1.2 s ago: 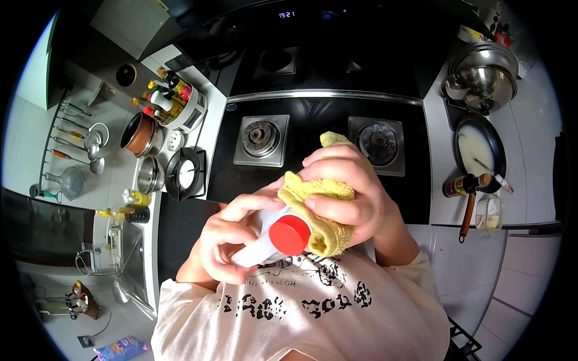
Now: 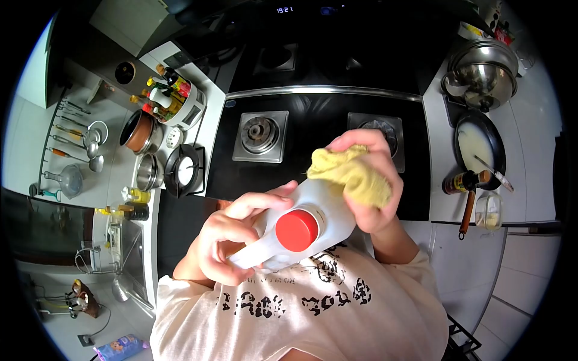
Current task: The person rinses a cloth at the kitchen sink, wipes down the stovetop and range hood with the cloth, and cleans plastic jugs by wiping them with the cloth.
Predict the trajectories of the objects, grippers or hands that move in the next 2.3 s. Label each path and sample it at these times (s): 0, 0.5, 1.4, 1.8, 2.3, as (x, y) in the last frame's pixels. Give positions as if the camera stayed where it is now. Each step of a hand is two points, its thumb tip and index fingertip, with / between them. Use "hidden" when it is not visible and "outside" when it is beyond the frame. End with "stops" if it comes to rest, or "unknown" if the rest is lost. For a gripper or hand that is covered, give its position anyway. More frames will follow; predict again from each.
white plastic jug with red cap: (294, 226) (289, 241) (291, 247) (290, 251) (288, 250)
yellow cloth: (350, 174) (342, 219) (346, 221) (342, 221) (338, 225)
left hand: (251, 271)/(257, 266) (251, 278)/(262, 270) (254, 286)/(264, 274) (255, 290)/(267, 275) (253, 284)/(262, 272)
right hand: (342, 198)/(339, 158) (330, 257)/(328, 225) (358, 256)/(328, 230) (355, 260)/(329, 232) (335, 258)/(319, 213)

